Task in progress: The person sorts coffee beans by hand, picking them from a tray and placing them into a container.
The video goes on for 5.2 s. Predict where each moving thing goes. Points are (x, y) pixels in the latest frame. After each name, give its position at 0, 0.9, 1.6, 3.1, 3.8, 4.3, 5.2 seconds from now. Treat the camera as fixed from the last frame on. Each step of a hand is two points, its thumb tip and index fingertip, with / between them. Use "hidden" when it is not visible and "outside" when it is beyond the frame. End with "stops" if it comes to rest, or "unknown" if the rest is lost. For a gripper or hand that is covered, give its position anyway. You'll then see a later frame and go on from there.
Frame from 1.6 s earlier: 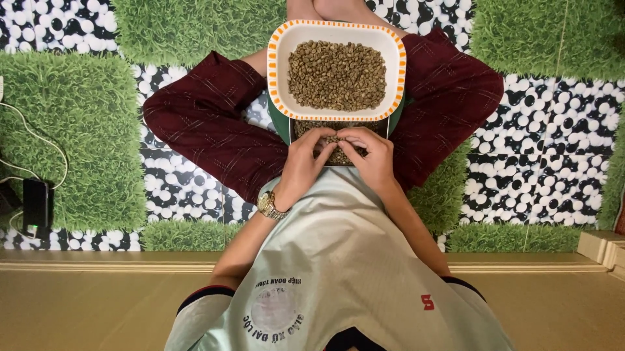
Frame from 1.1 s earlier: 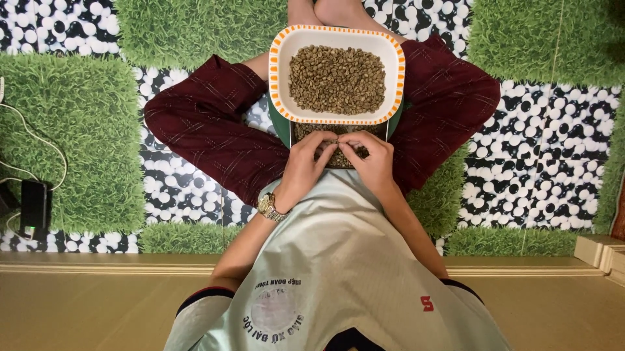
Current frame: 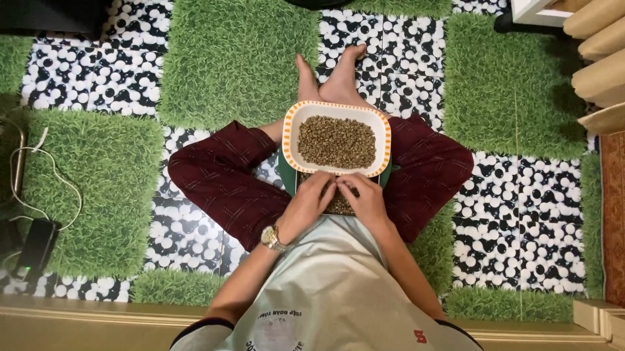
pinch of coffee beans: (336, 180) (342, 144) hidden hidden hidden hidden hidden
left hand: (334, 185)/(336, 184) (336, 146)/(342, 142) (328, 148)/(331, 143) (330, 193)/(330, 191) (331, 188)/(333, 183) (315, 148)/(313, 148) (328, 197)/(331, 192)
right hand: (341, 184)/(338, 179) (346, 145)/(344, 139) (357, 140)/(353, 134) (337, 195)/(339, 190) (344, 185)/(337, 180) (349, 157)/(343, 142) (336, 197)/(337, 193)

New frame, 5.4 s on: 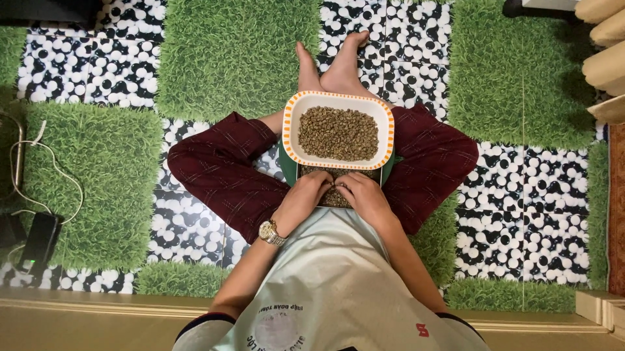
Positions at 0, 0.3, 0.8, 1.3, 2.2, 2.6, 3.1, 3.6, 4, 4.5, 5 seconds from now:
left hand: (329, 186)/(332, 182) (331, 190)/(332, 181) (329, 189)/(325, 181) (325, 188)/(329, 182) (327, 177)/(333, 175) (322, 157)/(325, 140) (316, 154)/(315, 151) (316, 153)/(314, 149) (317, 183)/(310, 184) (314, 180)/(314, 184) (323, 184)/(325, 180)
right hand: (340, 187)/(338, 183) (340, 192)/(336, 186) (344, 193)/(346, 183) (338, 192)/(340, 186) (343, 181)/(343, 174) (345, 155)/(347, 146) (348, 149)/(346, 144) (345, 149)/(344, 141) (350, 161)/(349, 157) (357, 194)/(356, 192) (339, 188)/(339, 173)

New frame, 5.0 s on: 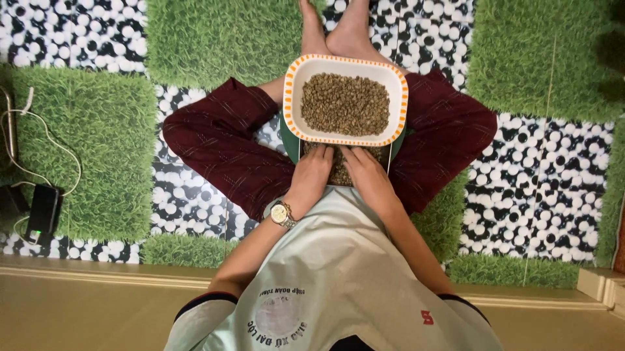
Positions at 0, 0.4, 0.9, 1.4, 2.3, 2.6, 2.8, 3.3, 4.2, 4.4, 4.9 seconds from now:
left hand: (326, 158)/(328, 153) (326, 162)/(333, 155) (326, 164)/(332, 159) (336, 167)/(331, 168) (345, 141)/(350, 128) (341, 129)/(345, 124) (336, 126)/(341, 125) (325, 162)/(325, 161) (333, 170)/(335, 163) (336, 170)/(338, 165) (336, 173)/(341, 164)
right hand: (343, 162)/(343, 146) (342, 163)/(342, 157) (342, 166)/(342, 158) (343, 167)/(344, 160) (354, 133)/(351, 128) (353, 127)/(346, 118) (351, 128)/(342, 115) (363, 155)/(363, 149) (344, 170)/(343, 164) stops

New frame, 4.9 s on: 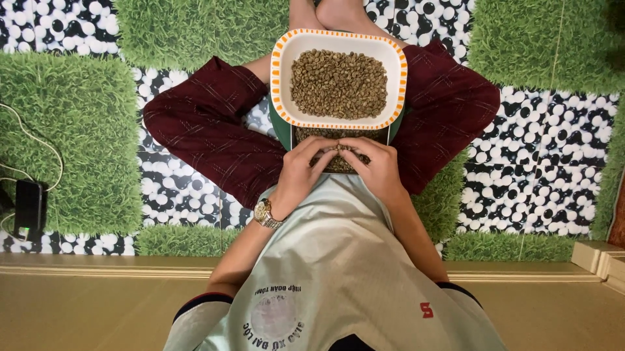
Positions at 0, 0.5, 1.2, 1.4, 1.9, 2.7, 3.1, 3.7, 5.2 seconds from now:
pinch of coffee beans: (339, 148) (338, 145) (337, 144) (337, 144) (338, 91) hidden hidden hidden hidden
left hand: (334, 150)/(339, 140) (331, 149)/(334, 139) (333, 148)/(336, 138) (333, 147)/(337, 138) (332, 95)/(336, 86) (320, 84)/(326, 79) (317, 80)/(323, 76) (317, 106)/(324, 99) (221, 202)/(200, 144)
right hand: (347, 149)/(339, 138) (346, 147)/(340, 138) (344, 145)/(338, 137) (345, 146)/(338, 138) (347, 93)/(339, 82) (349, 81)/(341, 72) (353, 81)/(342, 68) (349, 115)/(345, 111) (517, 168)/(594, 41)

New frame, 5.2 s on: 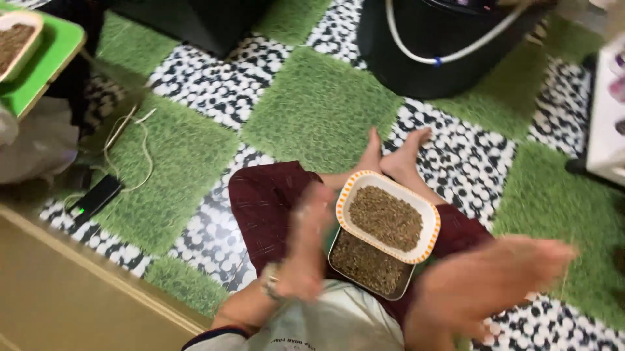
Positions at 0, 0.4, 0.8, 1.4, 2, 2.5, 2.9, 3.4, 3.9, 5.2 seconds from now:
left hand: (328, 250)/(342, 210) (343, 330)/(361, 257) (331, 323)/(348, 251) (327, 314)/(344, 244) (327, 301)/(339, 237) (322, 295)/(324, 225) (304, 282)/(302, 219) (326, 282)/(330, 225) (358, 293)/(368, 200) (331, 222)/(332, 214)
right hand: (523, 323)/(573, 255) (462, 138)/(479, 102) (396, 118)/(434, 107) (384, 137)/(412, 135) (367, 145)/(411, 132) (382, 148)/(389, 154) (353, 163)/(359, 162) (345, 167)/(351, 158) (378, 192)/(389, 175) (451, 267)/(448, 253)

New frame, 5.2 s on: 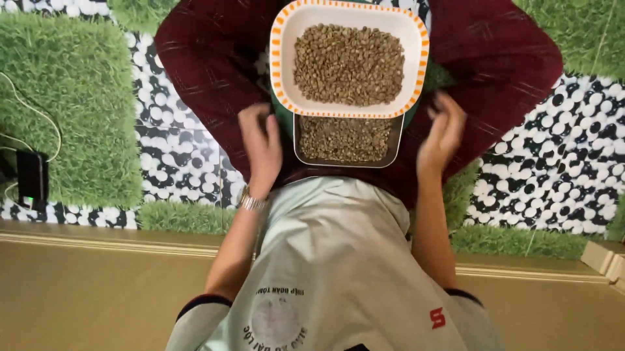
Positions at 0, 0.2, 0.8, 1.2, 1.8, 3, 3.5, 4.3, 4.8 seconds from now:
left hand: (275, 114)/(272, 102) (310, 145)/(307, 152) (323, 148)/(333, 137) (328, 149)/(331, 145) (333, 152)/(328, 148) (329, 75)/(331, 64) (323, 140)/(323, 134) (330, 137)/(331, 130) (333, 139)/(331, 135)
right hand: (441, 109)/(438, 91) (374, 144)/(380, 140) (345, 146)/(343, 138) (346, 153)/(344, 146) (346, 156)/(344, 147) (361, 147)/(360, 134) (341, 139)/(338, 127) (352, 147)/(352, 139) (376, 99)/(380, 93)

